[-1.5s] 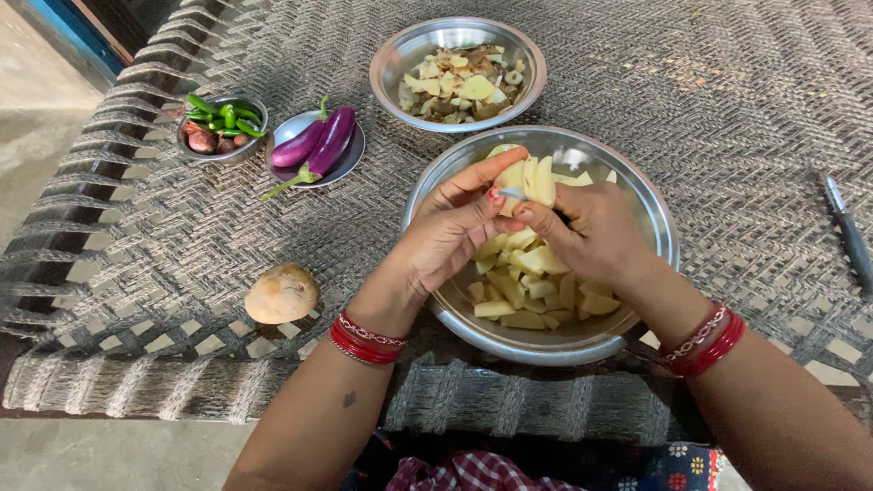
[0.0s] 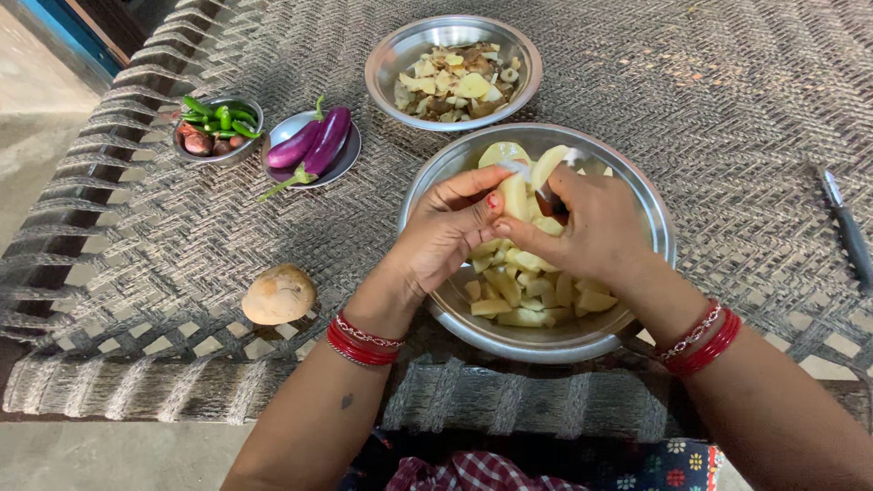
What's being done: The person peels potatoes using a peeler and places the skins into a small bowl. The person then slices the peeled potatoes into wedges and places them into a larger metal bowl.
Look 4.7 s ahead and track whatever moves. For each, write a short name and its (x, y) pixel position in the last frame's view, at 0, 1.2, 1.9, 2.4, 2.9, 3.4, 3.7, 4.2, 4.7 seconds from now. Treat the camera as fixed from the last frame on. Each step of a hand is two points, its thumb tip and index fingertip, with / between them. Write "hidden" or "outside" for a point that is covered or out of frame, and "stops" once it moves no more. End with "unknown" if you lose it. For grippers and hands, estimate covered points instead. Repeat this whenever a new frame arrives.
small paring knife: (540, 190) (512, 209) (517, 200) (538, 187) (509, 202) (536, 189) (527, 196) (516, 222) (552, 200)
slit peeled potato piece: (517, 195) (517, 186) (521, 188) (515, 194) (518, 189) (516, 192) (519, 194) (500, 202) hidden
left hand: (494, 200)/(510, 171) (496, 201)/(507, 162) (497, 199)/(511, 170) (495, 193)/(511, 176) (495, 200)/(508, 177) (497, 194)/(507, 179) (498, 200)/(501, 185) (484, 190)/(492, 173) (481, 255)/(481, 203)
right hand: (500, 234)/(549, 208) (497, 227)/(536, 221) (499, 221)/(540, 218) (495, 229)/(541, 180) (497, 220)/(533, 218) (499, 219)/(547, 191) (497, 216)/(541, 213) (517, 202)/(539, 252) (537, 230)/(544, 196)

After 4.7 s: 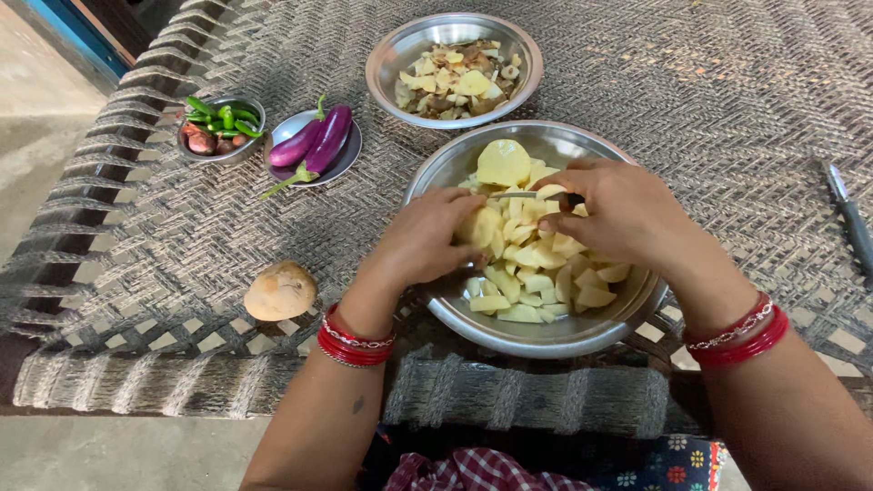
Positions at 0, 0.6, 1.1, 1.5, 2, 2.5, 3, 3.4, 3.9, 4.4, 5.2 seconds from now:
small paring knife: (551, 198) (545, 158) (529, 186) (534, 192) (517, 201) (517, 200) (541, 225) (524, 193) (510, 214) (504, 224) (501, 223)
peeled potato half: (482, 226) (464, 194) (486, 197) (495, 205) (483, 197) (490, 197) (468, 193) (489, 218) (482, 218) stops
left hand: (480, 253)/(480, 201) (484, 218)/(481, 171) (465, 167)/(497, 149) (477, 170)/(516, 158) (459, 165)/(493, 152) (473, 168)/(503, 153) (450, 170)/(472, 159) (472, 172)/(499, 183) (467, 171)/(494, 181) (470, 172)/(499, 185) (467, 172)/(492, 183)
right hand: (536, 228)/(544, 193) (551, 165)/(553, 180) (493, 257)/(534, 214) (495, 247)/(540, 210) (489, 237)/(533, 221) (486, 234)/(533, 215) (529, 179)/(549, 243) (487, 242)/(539, 222) (482, 246)/(525, 234) (477, 244)/(520, 243) (471, 249)/(511, 243)

